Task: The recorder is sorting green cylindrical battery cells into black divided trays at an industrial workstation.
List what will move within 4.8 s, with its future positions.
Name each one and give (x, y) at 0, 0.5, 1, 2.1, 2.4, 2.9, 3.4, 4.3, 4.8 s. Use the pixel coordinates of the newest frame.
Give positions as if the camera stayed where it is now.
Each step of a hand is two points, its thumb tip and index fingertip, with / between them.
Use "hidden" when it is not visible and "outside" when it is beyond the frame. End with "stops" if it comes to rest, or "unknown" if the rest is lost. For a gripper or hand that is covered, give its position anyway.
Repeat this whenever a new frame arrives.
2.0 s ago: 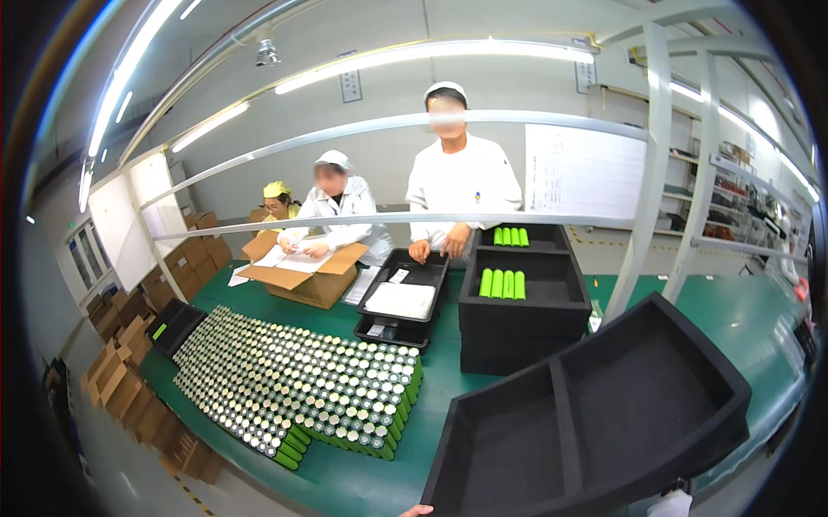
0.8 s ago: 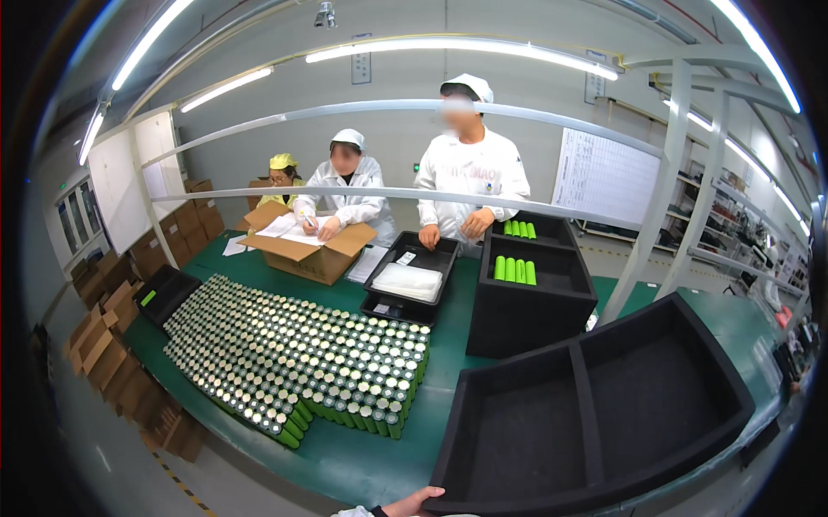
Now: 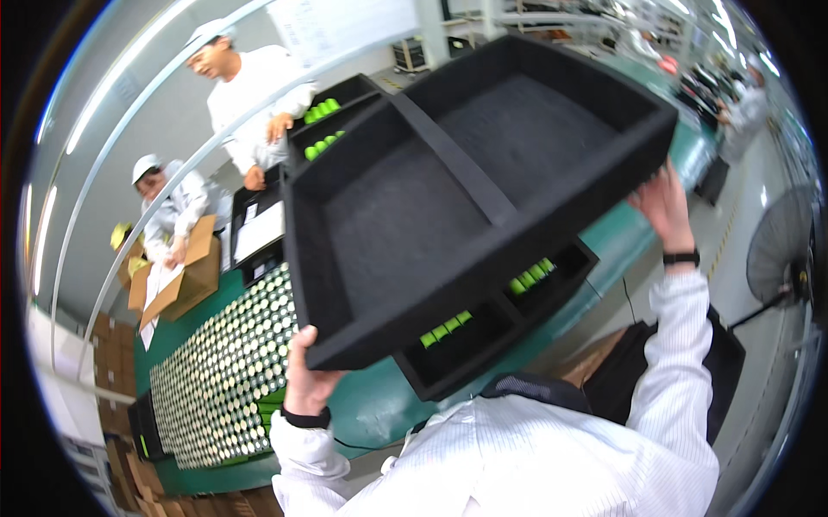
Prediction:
black two-compartment foam tray: (459, 174) (465, 175) (462, 222) (462, 213) (457, 190) (472, 259) (477, 262) (481, 261) (462, 272)
left hand: (307, 329)/(331, 318) (290, 325)/(319, 314) (318, 352)/(337, 350) (293, 350)/(314, 344) (281, 339)/(304, 331) (366, 389)/(378, 377) (376, 391)/(388, 379) (395, 385)/(410, 375) (377, 392)/(392, 384)
right hand: (669, 161)/(645, 153) (673, 123)/(631, 139) (607, 169)/(590, 176) (608, 170)/(591, 181) (613, 154)/(593, 163) (599, 239)/(583, 233) (602, 243)/(587, 237) (610, 236)/(601, 243) (605, 236)/(594, 242)

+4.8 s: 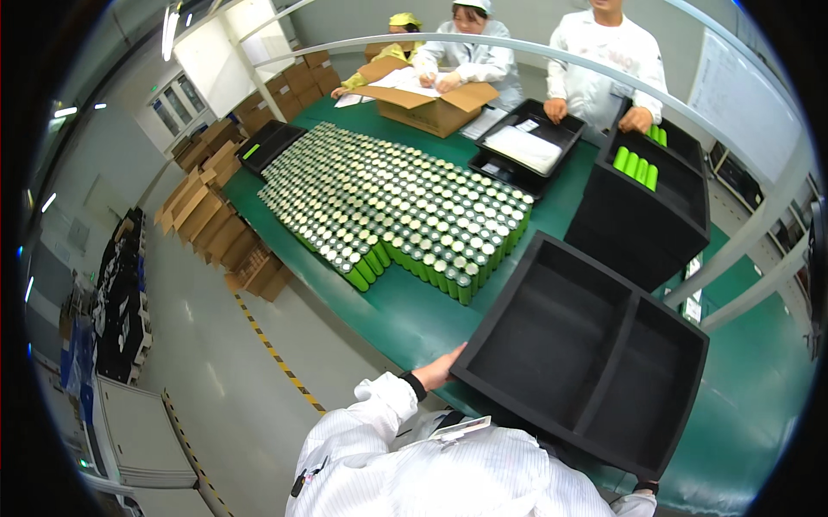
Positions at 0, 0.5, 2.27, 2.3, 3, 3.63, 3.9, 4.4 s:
pack of green battery cells: hidden hidden (359, 269) (358, 269) (378, 290) (389, 302) (382, 300) (389, 298)
left hand: (463, 344)/(474, 350) (477, 347)/(487, 345) (354, 281)/(351, 273) (354, 281)/(352, 275) (369, 304)/(369, 282) (374, 316)/(376, 287) (374, 319)/(377, 294) (378, 314)/(381, 295)
right hand: (670, 461)/(661, 454) (681, 441)/(673, 431) (359, 287)/(352, 265) (359, 287)/(351, 266) (381, 311)/(406, 281) (394, 319)/(401, 297) (380, 313)/(401, 280) (376, 303)/(389, 276)

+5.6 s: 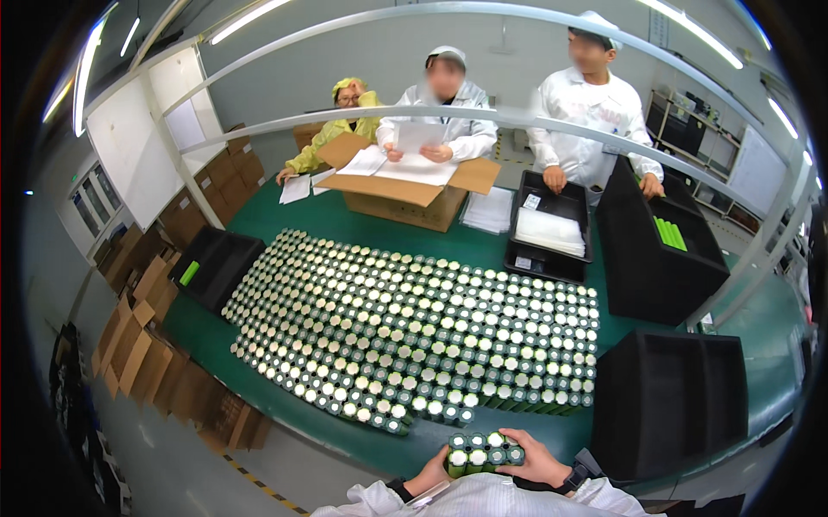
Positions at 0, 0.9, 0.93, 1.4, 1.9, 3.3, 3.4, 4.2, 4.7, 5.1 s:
pack of green battery cells: (484, 454) (652, 462) (661, 458) (675, 403) (652, 404) (637, 407) (636, 407) (631, 408) (633, 408) (638, 403)
left hand: (470, 474)/(462, 447) (626, 499)/(635, 465) (636, 495)/(643, 462) (664, 430)/(662, 411) (656, 411)/(645, 421) (642, 404)/(626, 419) (641, 404)/(626, 419) (641, 405)/(630, 418) (642, 404)/(629, 415) (647, 406)/(624, 410)
right hand: (498, 470)/(502, 432) (671, 471)/(696, 425) (679, 466)/(702, 421) (693, 383)/(691, 364) (664, 382)/(658, 377) (648, 386)/(644, 378) (647, 385)/(645, 378) (635, 387)/(637, 380) (641, 387)/(641, 381) (644, 384)/(642, 378)

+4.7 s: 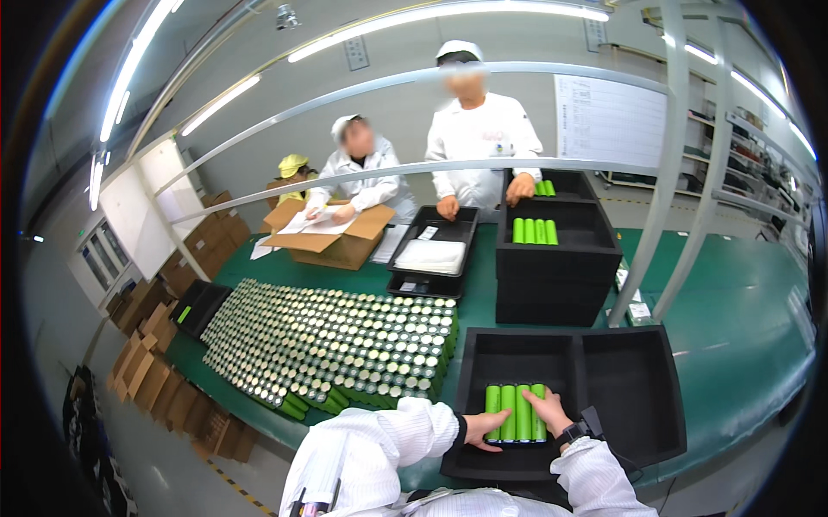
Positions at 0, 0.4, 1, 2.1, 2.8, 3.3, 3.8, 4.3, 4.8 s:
left hand: (511, 409)/(508, 421) (513, 411)/(500, 416) (423, 463)/(439, 455) (530, 363)/(518, 368) (513, 372)/(504, 380) (515, 375)/(505, 381) (518, 375)/(508, 383) (521, 372)/(510, 382) (495, 385)/(492, 390)
right hand: (524, 393)/(537, 387) (528, 389)/(539, 384) (535, 387)/(556, 377) (535, 447)/(540, 449) (533, 445)/(536, 452) (536, 443)/(536, 448) (549, 436)/(545, 441) (546, 447)/(546, 449) (543, 403)/(547, 399)

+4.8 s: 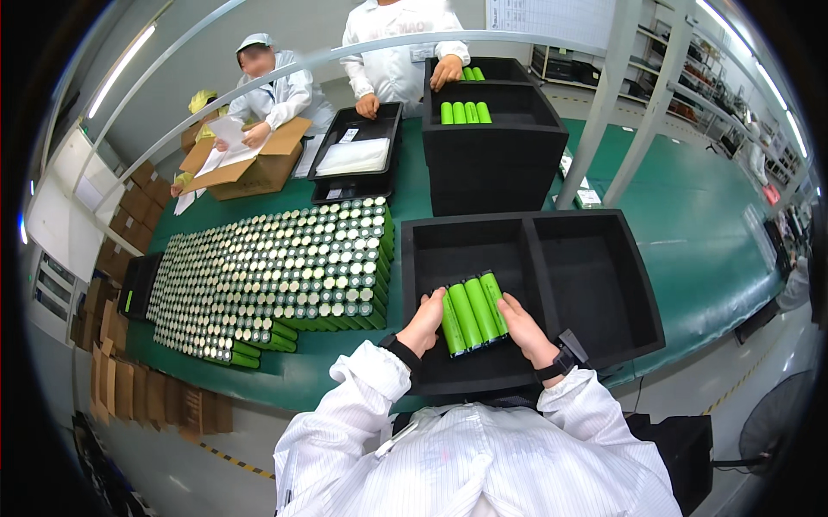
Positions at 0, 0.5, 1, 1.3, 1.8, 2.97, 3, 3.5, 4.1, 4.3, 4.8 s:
pack of green battery cells: (472, 314) (470, 313) (474, 310) (475, 312) (475, 323) (475, 323) (476, 324) (478, 329) (479, 329) (481, 330) (486, 330)
left hand: (444, 285)/(441, 291) (444, 295)/(443, 293) (452, 295)/(454, 286) (453, 300)/(450, 289) (453, 313)/(443, 307) (456, 312)/(434, 291) (455, 311)/(437, 288) (455, 289)/(438, 296) (444, 285)/(439, 291) (447, 297)/(438, 296) (458, 319)/(449, 304)
right hand: (501, 299)/(504, 294) (490, 309)/(501, 298) (495, 313)/(502, 297) (501, 302)/(517, 278) (490, 300)/(497, 297) (470, 306)/(462, 286) (469, 307)/(462, 287) (482, 284)/(493, 279) (490, 277)/(495, 284) (497, 288)/(501, 289) (510, 321)/(515, 310)

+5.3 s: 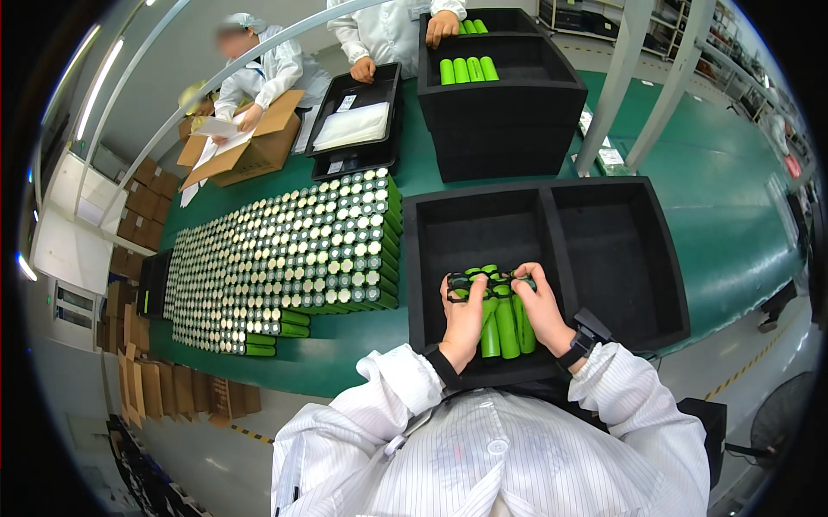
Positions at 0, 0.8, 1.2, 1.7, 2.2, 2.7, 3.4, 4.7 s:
pack of green battery cells: (498, 311) (490, 304) (488, 300) (491, 299) (490, 299) (489, 288) (488, 285) (497, 292)
left hand: (476, 279)/(466, 276) (472, 273)/(477, 275) (464, 271)/(467, 274) (469, 281)/(455, 280) (468, 276)/(448, 275) (469, 281)/(449, 269) (466, 327)/(457, 271) (497, 327)/(463, 276)
right hand: (515, 283)/(517, 277) (491, 250)/(504, 252) (491, 248)/(507, 248) (492, 270)/(514, 245) (490, 350)/(461, 307) (487, 334)/(465, 296) (492, 329)/(470, 287) (457, 255)/(466, 263)

